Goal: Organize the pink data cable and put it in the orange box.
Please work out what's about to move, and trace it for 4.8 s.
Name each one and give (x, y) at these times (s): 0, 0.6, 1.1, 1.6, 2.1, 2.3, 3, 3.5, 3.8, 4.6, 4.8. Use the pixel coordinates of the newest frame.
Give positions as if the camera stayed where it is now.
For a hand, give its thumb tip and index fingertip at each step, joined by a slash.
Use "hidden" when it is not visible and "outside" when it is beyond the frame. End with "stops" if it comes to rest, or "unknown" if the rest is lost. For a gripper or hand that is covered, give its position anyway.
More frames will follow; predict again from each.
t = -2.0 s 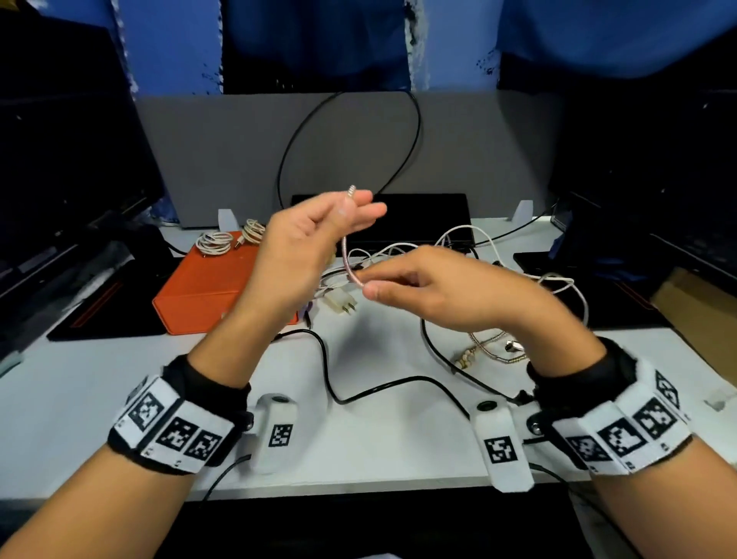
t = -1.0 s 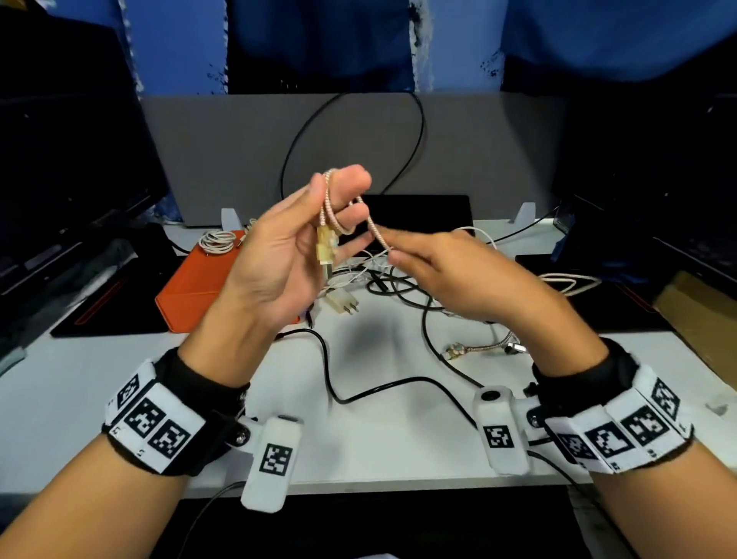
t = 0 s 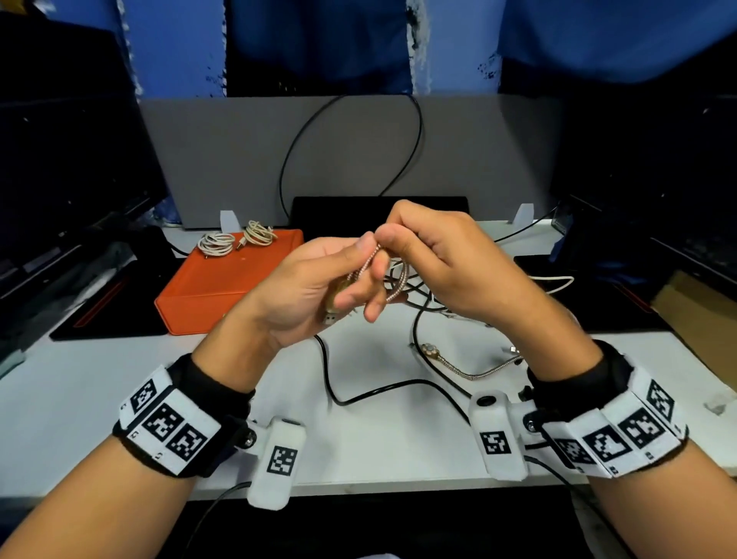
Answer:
pink braided data cable: (375, 259) (346, 220) (369, 241) (338, 213) (365, 241) (369, 241) (332, 208) (365, 248) (361, 241) (378, 235) (370, 231)
left hand: (371, 236)/(387, 273) (350, 215)/(377, 218) (367, 237)/(385, 258) (326, 189)/(367, 193) (371, 249)/(375, 270) (377, 236)/(373, 283) (317, 183)/(358, 186) (375, 246)/(362, 286) (367, 231)/(386, 264) (364, 210)/(372, 246) (353, 205)/(366, 235)
right hand: (381, 226)/(392, 255) (363, 290)/(358, 296) (392, 215)/(386, 238) (403, 218)/(376, 209) (371, 269)/(390, 279) (377, 238)/(370, 224) (386, 232)/(356, 205) (374, 266)/(388, 269) (391, 209)/(381, 211) (397, 190)/(383, 236) (390, 196)/(366, 228)

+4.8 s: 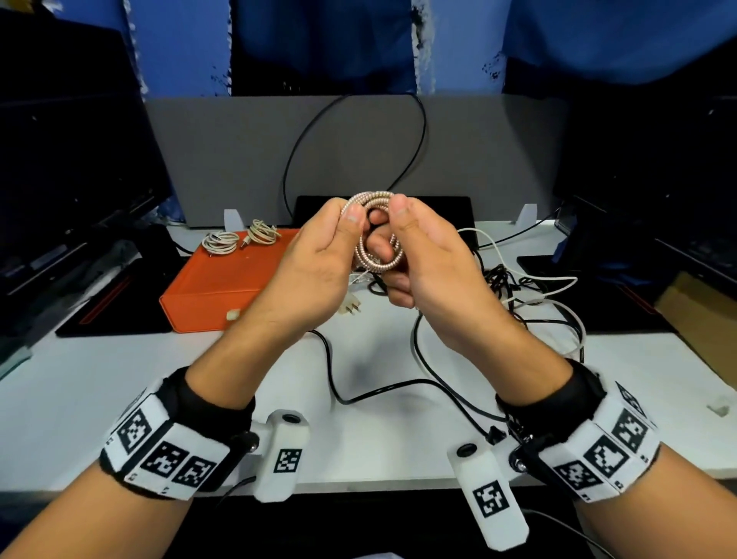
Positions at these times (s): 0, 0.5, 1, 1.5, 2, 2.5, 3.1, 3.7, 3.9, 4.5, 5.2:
pink braided data cable: (375, 231) (376, 252) (384, 260) (380, 247) (367, 270) (384, 241) (378, 223) (390, 237) (391, 243) (366, 231) (372, 229)
left hand: (359, 205)/(371, 234) (378, 241)/(373, 265) (373, 264)/(368, 267) (377, 241)/(362, 235) (365, 269)/(382, 261) (368, 219)/(383, 217) (360, 204)/(381, 201) (376, 219)/(383, 167) (376, 224)/(388, 181) (361, 212)/(351, 205) (370, 222)/(371, 173)
right hand: (396, 195)/(371, 227) (386, 221)/(385, 251) (386, 229)/(401, 253) (388, 218)/(394, 249) (362, 237)/(366, 259) (406, 228)/(395, 218) (414, 194)/(402, 197) (406, 201)/(381, 210) (402, 210)/(381, 215) (362, 260)/(351, 224) (411, 196)/(406, 204)

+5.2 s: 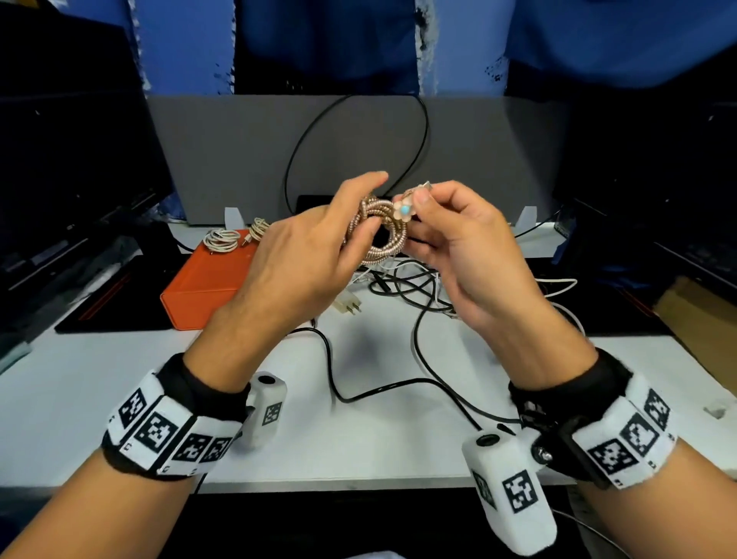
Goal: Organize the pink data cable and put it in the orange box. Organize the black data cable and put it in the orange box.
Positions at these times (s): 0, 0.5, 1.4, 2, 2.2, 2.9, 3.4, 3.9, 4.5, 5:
pink braided data cable: (378, 228) (381, 237) (374, 227) (262, 210) (237, 244) (225, 254) (237, 247) stops
thin black data cable: (412, 288) (412, 288) (412, 288) (412, 288) (412, 288) (412, 288) (412, 288) (412, 288) (498, 264) (419, 168)
white cable: (560, 284) (560, 284) (560, 284) (560, 284) (560, 284) (560, 284) (560, 284) (476, 234) (505, 208) (486, 218)
thick black cable: (388, 387) (388, 387) (388, 387) (388, 387) (388, 387) (388, 387) (392, 345) (380, 350) stops
left hand: (374, 221)/(376, 173) (387, 278)/(386, 182) (380, 234)/(365, 198) (257, 210)/(264, 203) (231, 247)/(232, 242) (250, 222)/(239, 209) (384, 352)/(367, 364) (426, 274)/(420, 261) (460, 228)/(447, 249) (380, 101)/(385, 140)
right hand: (415, 196)/(410, 204) (420, 205)/(422, 216) (419, 208)/(419, 217) (391, 269)/(396, 275) (399, 302)/(411, 304) (395, 396)/(388, 387) (454, 276)/(460, 289) (481, 303)/(474, 293) (495, 232)/(484, 205) (515, 230)/(504, 231)

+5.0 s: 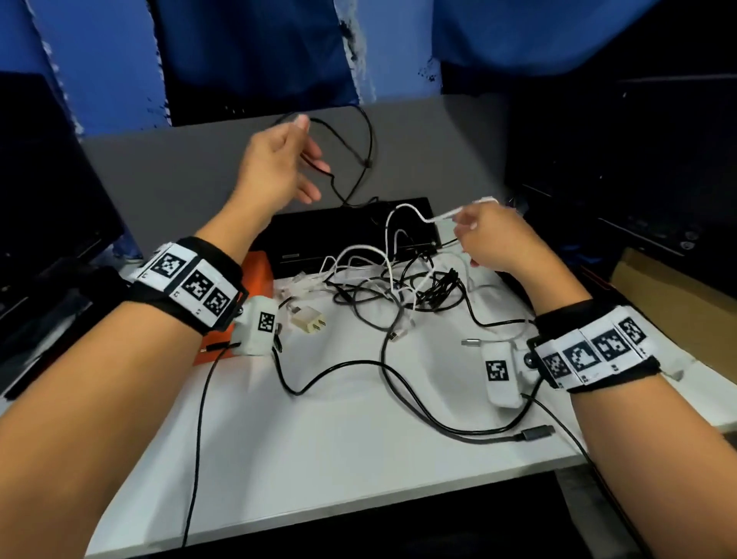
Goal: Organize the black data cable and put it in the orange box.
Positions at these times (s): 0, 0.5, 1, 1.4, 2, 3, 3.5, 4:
thin black data cable: (336, 184) (355, 203) (249, 177) (281, 239) (298, 208) (261, 272) (252, 205) (223, 212)
white cable: (432, 219) (425, 248) stops
left hand: (305, 119)/(318, 156) (352, 132)/(366, 175) (147, 102)/(195, 122) (228, 211)/(246, 212) (146, 193)/(177, 191) (295, 231)/(294, 269) unknown
right hand: (462, 227)/(454, 228) (358, 220)/(355, 222) (413, 230)/(428, 248) (329, 270)/(344, 280) (449, 213)/(447, 218) (306, 253)/(292, 208) (418, 223)/(433, 238) (444, 263)/(473, 257)

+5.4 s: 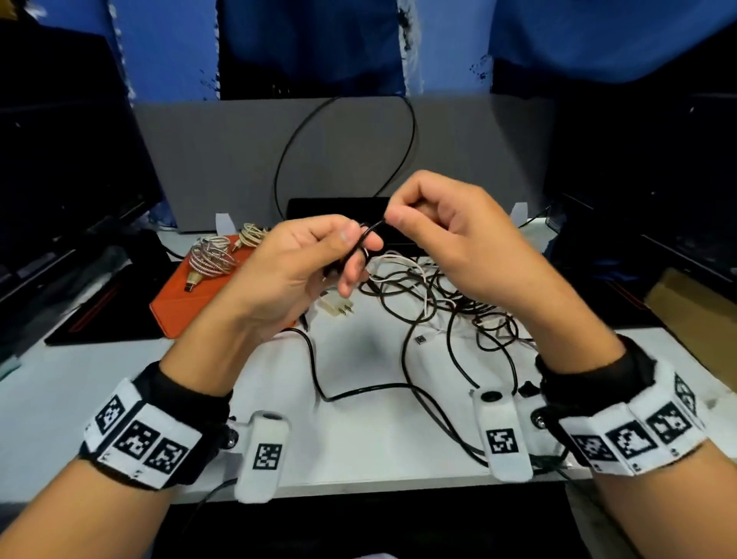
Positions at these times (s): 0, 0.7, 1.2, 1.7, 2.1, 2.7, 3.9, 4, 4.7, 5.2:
thin black data cable: (368, 233) (368, 225) (322, 217) (362, 251) (367, 271) (326, 217) (359, 238) (352, 228) (376, 245) (371, 261)
left hand: (355, 232)/(381, 251) (349, 234)/(369, 251) (298, 188)/(338, 184) (360, 239)/(375, 281) (367, 253)/(386, 280) (314, 197)/(354, 190) (348, 239)/(368, 254) (339, 223)/(359, 236) (366, 244)/(364, 276) (358, 250)/(378, 269)
right hand: (392, 212)/(393, 230) (383, 198)/(382, 237) (348, 283)/(356, 307) (373, 242)/(368, 244) (374, 242)/(391, 266) (360, 268)/(333, 240) (384, 206)/(379, 226) (390, 201)/(375, 216) (369, 246)/(386, 237) (369, 227)/(379, 255)

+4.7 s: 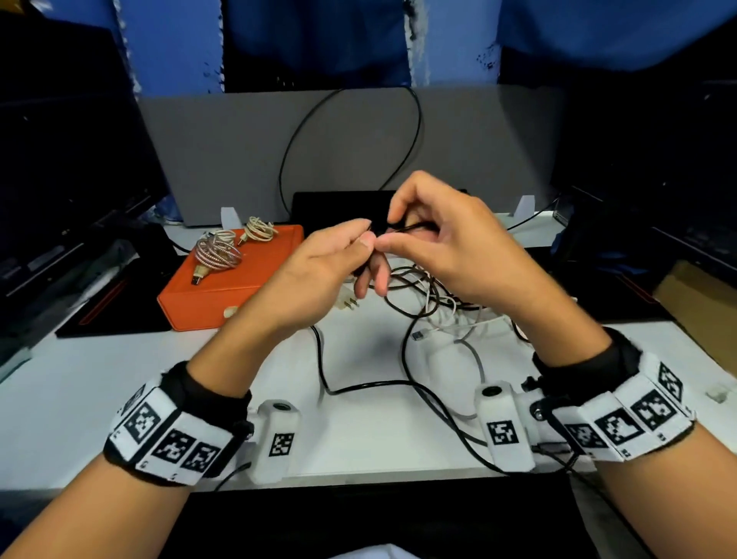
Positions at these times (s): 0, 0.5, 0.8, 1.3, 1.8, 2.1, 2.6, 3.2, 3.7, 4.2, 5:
thin black data cable: (382, 236) (377, 252) (365, 223) (364, 222) (382, 222) (372, 210) (372, 222) (377, 223) (377, 218) (369, 198) (397, 259)
left hand: (372, 236)/(371, 268) (365, 241)/(385, 260) (349, 206)/(372, 216) (362, 225)/(358, 253) (378, 216)/(389, 241) (340, 185)/(375, 213) (378, 233)/(361, 253) (357, 209)/(377, 235) (363, 206)/(387, 227) (338, 198)/(364, 214) (377, 225)/(395, 250)
right hand: (375, 238)/(393, 228) (376, 218)/(386, 246) (391, 201)/(381, 218) (357, 278)/(377, 298) (398, 186)/(400, 236) (392, 187)/(391, 232) (367, 283)/(385, 310) (383, 199)/(370, 235) (397, 188)/(395, 231) (399, 181)/(364, 220) (395, 237)/(424, 268)

